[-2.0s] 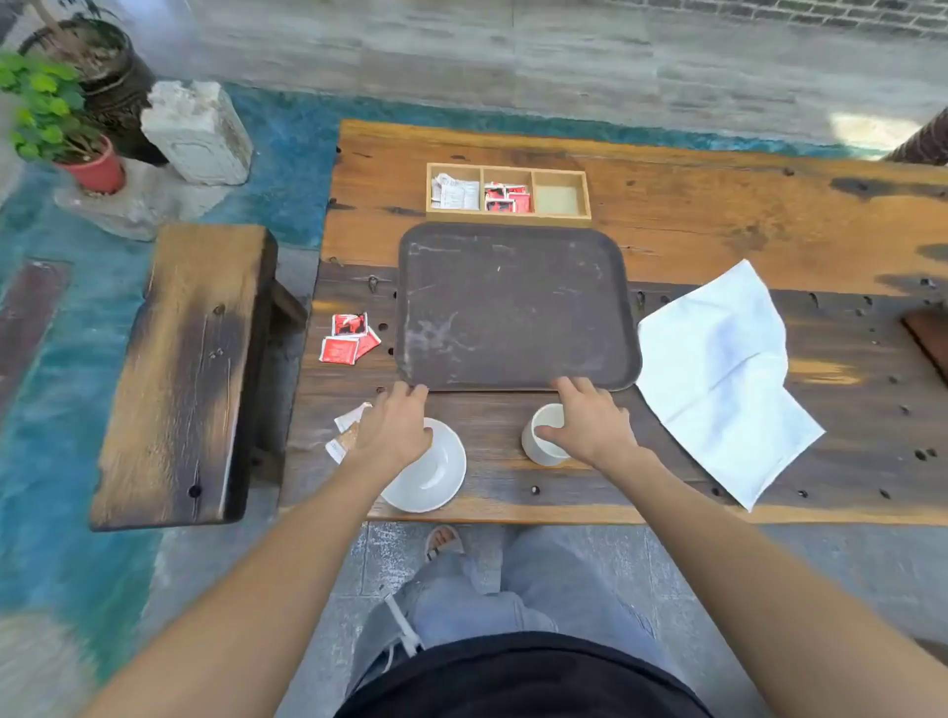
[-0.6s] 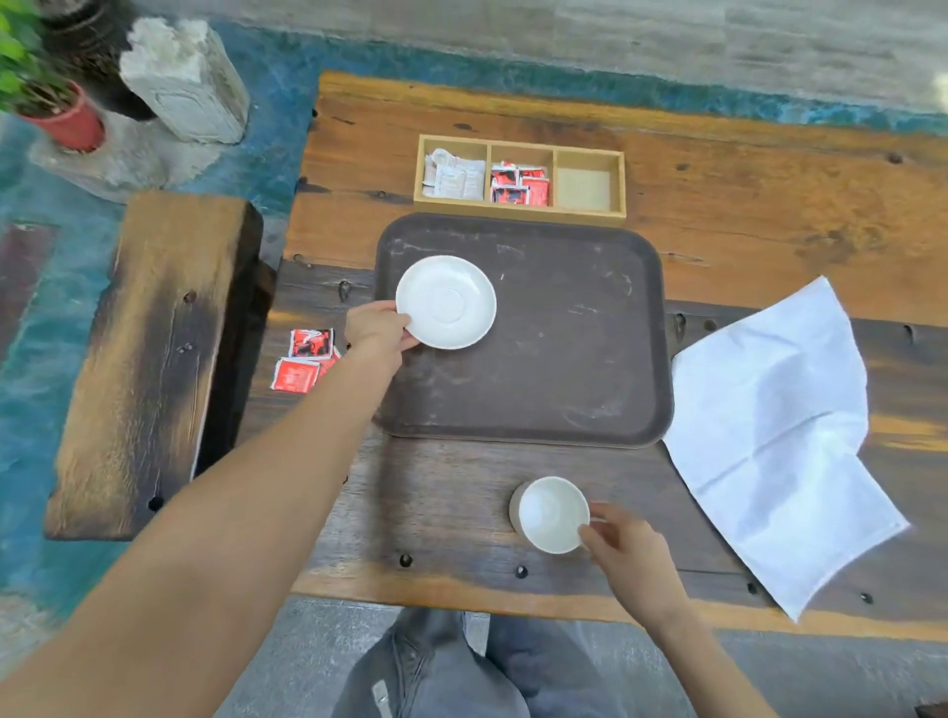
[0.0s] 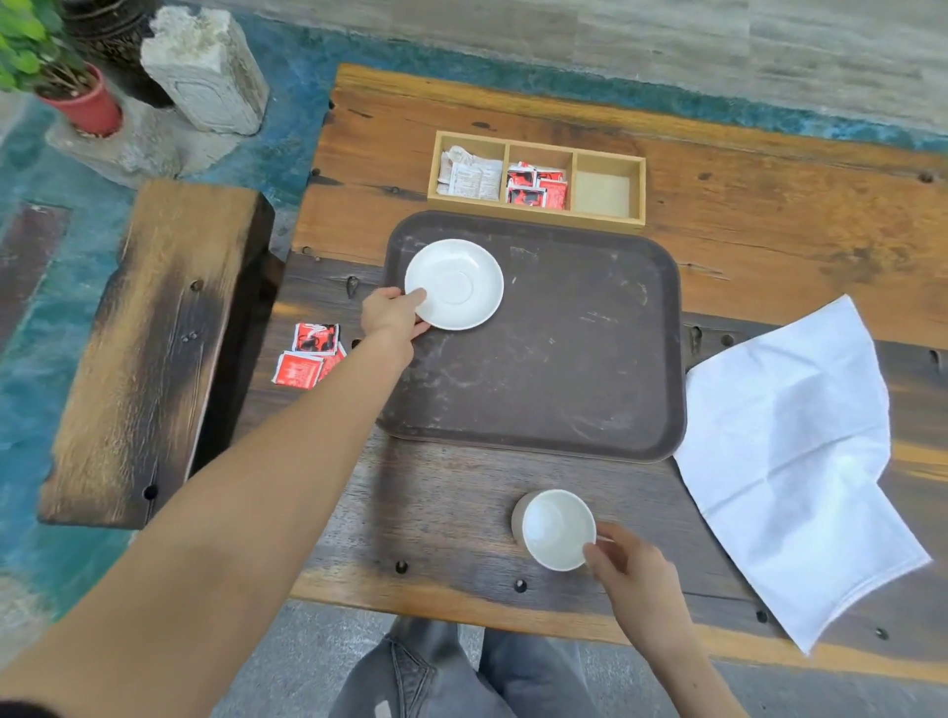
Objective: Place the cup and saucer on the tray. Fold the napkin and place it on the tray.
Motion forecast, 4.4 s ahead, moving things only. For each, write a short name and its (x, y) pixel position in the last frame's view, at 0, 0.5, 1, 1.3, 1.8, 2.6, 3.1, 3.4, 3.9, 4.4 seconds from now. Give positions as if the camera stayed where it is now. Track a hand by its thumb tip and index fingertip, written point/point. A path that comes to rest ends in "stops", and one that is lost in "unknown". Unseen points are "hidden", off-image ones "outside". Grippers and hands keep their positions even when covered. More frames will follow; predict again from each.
white cup: (554, 529) (553, 527) (551, 388) (499, 308) (446, 264) stops
white cloth napkin: (800, 462) (800, 462) (800, 462) (800, 462) (800, 462) (800, 462) (800, 462) (800, 462) (843, 450) (944, 421)
left hand: (425, 295)/(407, 293) (454, 424)/(455, 365) (443, 424)/(446, 377) (444, 430)/(449, 377) (445, 429)/(450, 376) (443, 430)/(448, 377) (455, 417)/(447, 385) (572, 450)/(585, 407) (700, 482)/(725, 457) (837, 425)/(840, 427)
right hand: (590, 550)/(581, 531) (590, 558)/(582, 539) (591, 405)/(578, 402) (534, 319)/(525, 321) (474, 269)/(476, 272) (512, 305)/(514, 295) (692, 496)/(698, 471) (701, 541)/(700, 507) (753, 550)/(757, 501) (895, 475)/(896, 447)

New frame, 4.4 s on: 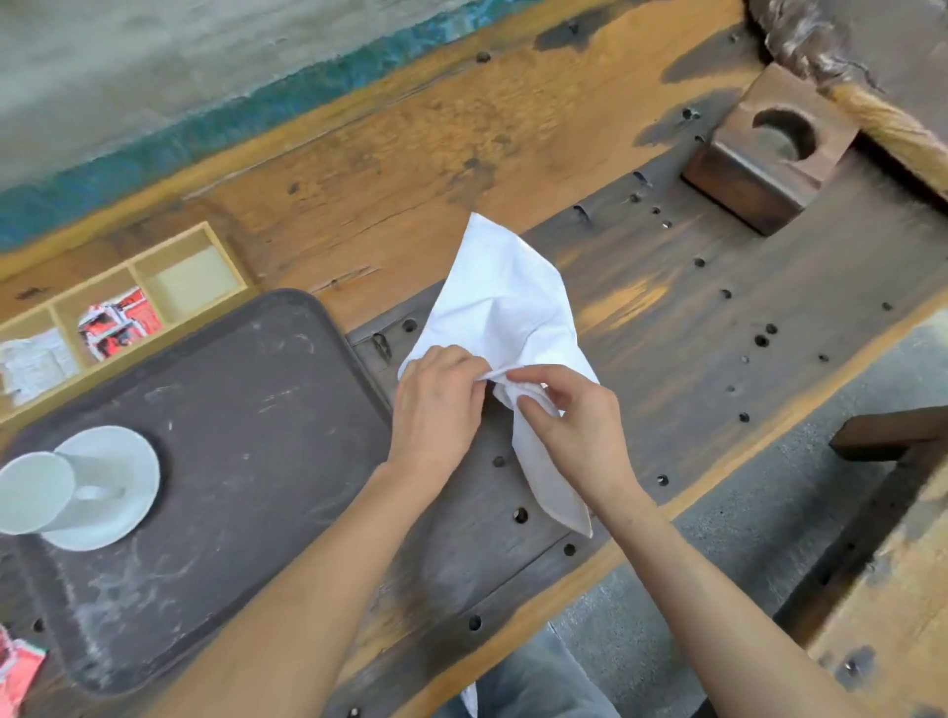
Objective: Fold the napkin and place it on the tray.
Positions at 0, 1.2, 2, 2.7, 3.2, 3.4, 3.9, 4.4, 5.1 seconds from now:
white cloth napkin: (511, 340) (310, 461) (90, 408) (102, 262) (208, 385) (261, 444) (344, 483) (379, 442) (389, 435)
left hand: (472, 381)/(482, 376) (218, 579)/(211, 541) outside outside outside (57, 552)/(44, 566) (152, 478)/(148, 489) (221, 428)/(216, 422) (238, 417)/(238, 410)
right hand: (530, 398)/(513, 375) (427, 374)/(437, 364) (211, 314)/(255, 292) outside (470, 276)/(459, 276) (514, 340)/(512, 335) (552, 386)/(549, 405) (513, 341)/(514, 340) (495, 341)/(508, 342)

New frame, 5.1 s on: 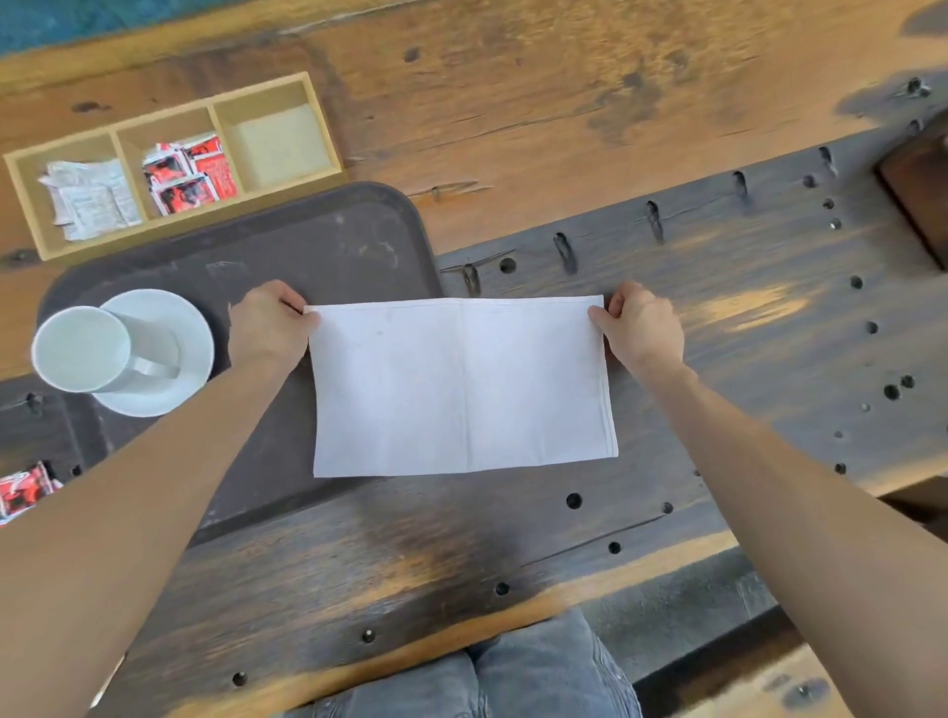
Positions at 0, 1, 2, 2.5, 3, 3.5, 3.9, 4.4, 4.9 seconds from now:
white cloth napkin: (464, 386) (469, 390) (366, 366) (330, 411) (352, 384) (348, 370) (351, 366) (360, 378) (384, 337)
left hand: (305, 320)/(304, 311) (435, 308)/(468, 295) (259, 363)/(268, 343) (211, 377)/(211, 362) (283, 408)/(261, 411) (273, 390)/(275, 376) (277, 407)/(270, 354) (298, 434)/(302, 432) (357, 398)/(350, 383)
right hand: (599, 311)/(615, 317) (469, 466)/(475, 481) (469, 362)/(460, 351) (388, 308)/(405, 304) (419, 346)/(438, 360) (421, 352)/(432, 321) (439, 367)/(420, 327) (392, 308)/(407, 307) (345, 268)/(340, 232)

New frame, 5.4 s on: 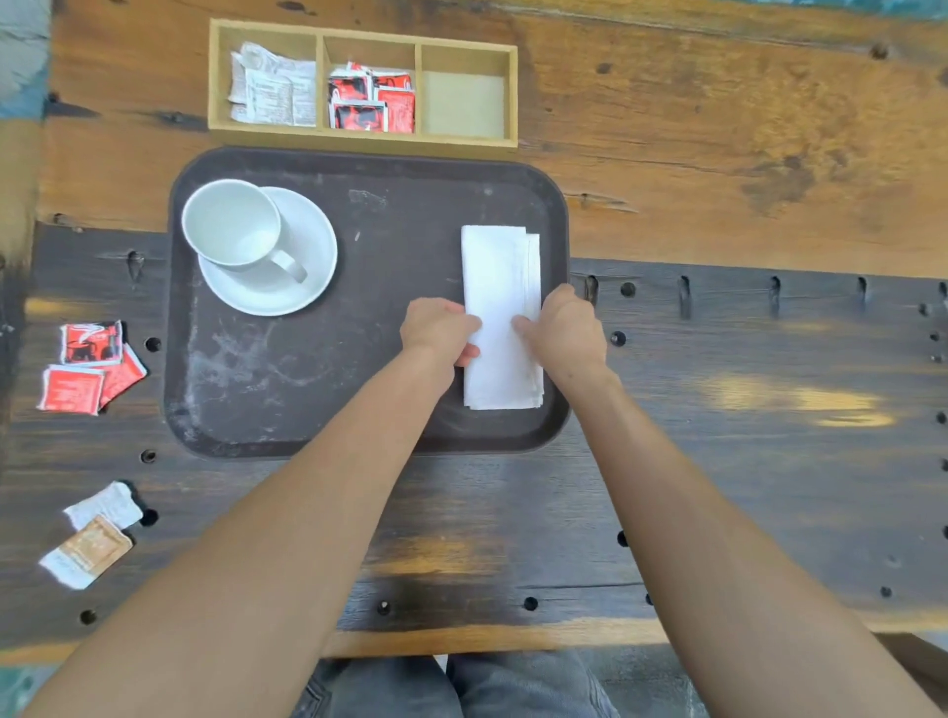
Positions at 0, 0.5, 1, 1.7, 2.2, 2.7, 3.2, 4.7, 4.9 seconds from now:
white saucer: (268, 252) (268, 252) (268, 252) (268, 252) (268, 252) (268, 252) (268, 252) (301, 258) (299, 258)
white cup: (235, 227) (235, 227) (235, 227) (235, 227) (235, 227) (235, 227) (235, 227) (281, 232) (280, 232)
white cloth napkin: (502, 317) (506, 289) (514, 268) (486, 325) (484, 327) (492, 318) (490, 277) (469, 267) (469, 267)
left hand: (475, 325)/(466, 315) (472, 284)/(470, 298) (489, 297)/(464, 318) (460, 316)/(448, 310) (463, 302)/(445, 327) (450, 283)/(453, 302) (452, 248)/(457, 254) (274, 320)/(254, 274) (271, 320)/(252, 272)
right hand: (521, 319)/(551, 315) (531, 309)/(552, 293) (520, 288)/(515, 290) (499, 325)/(540, 287) (502, 330)/(526, 323) (505, 321)/(529, 277) (517, 261)/(525, 235) (363, 266)/(325, 212) (356, 268)/(323, 209)

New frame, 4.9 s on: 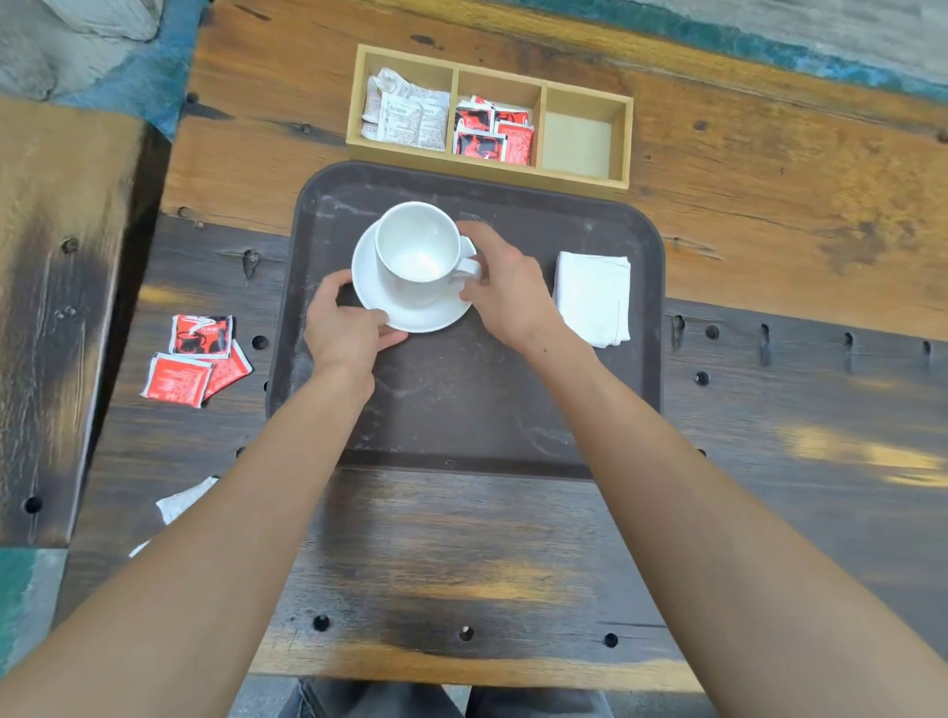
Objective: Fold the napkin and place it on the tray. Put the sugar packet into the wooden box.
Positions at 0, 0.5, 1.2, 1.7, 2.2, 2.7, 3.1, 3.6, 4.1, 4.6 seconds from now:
white sugar packet: (185, 499) (185, 499) (185, 499) (185, 499) (189, 486) (147, 451) (133, 480) (135, 473) (142, 472) (125, 383)
brown and white sugar packet: (163, 547) (163, 547) (163, 547) (205, 540) (134, 493) (146, 449) hidden hidden hidden (130, 353)
bunch of red packets: (195, 360) (195, 360) (195, 360) (195, 360) (195, 360) (195, 360) (179, 367) (215, 346) (216, 382) (223, 271)
left hand: (381, 329)/(366, 281) (384, 325)/(365, 276) (339, 335)/(301, 278) (178, 509)/(160, 463) (124, 526)/(123, 499) (144, 437)/(164, 436) (132, 487)/(135, 459) (140, 477)/(134, 452) (142, 476)/(144, 451) (133, 393)/(116, 357)
right hand: (481, 288)/(454, 229) (590, 350)/(584, 301) (458, 355)/(424, 289) (230, 449)/(227, 434) (220, 472)/(215, 470) (171, 457)/(176, 454) (181, 373)/(198, 345) (214, 335)/(228, 307) (221, 398)/(217, 352) (204, 281)/(219, 269)

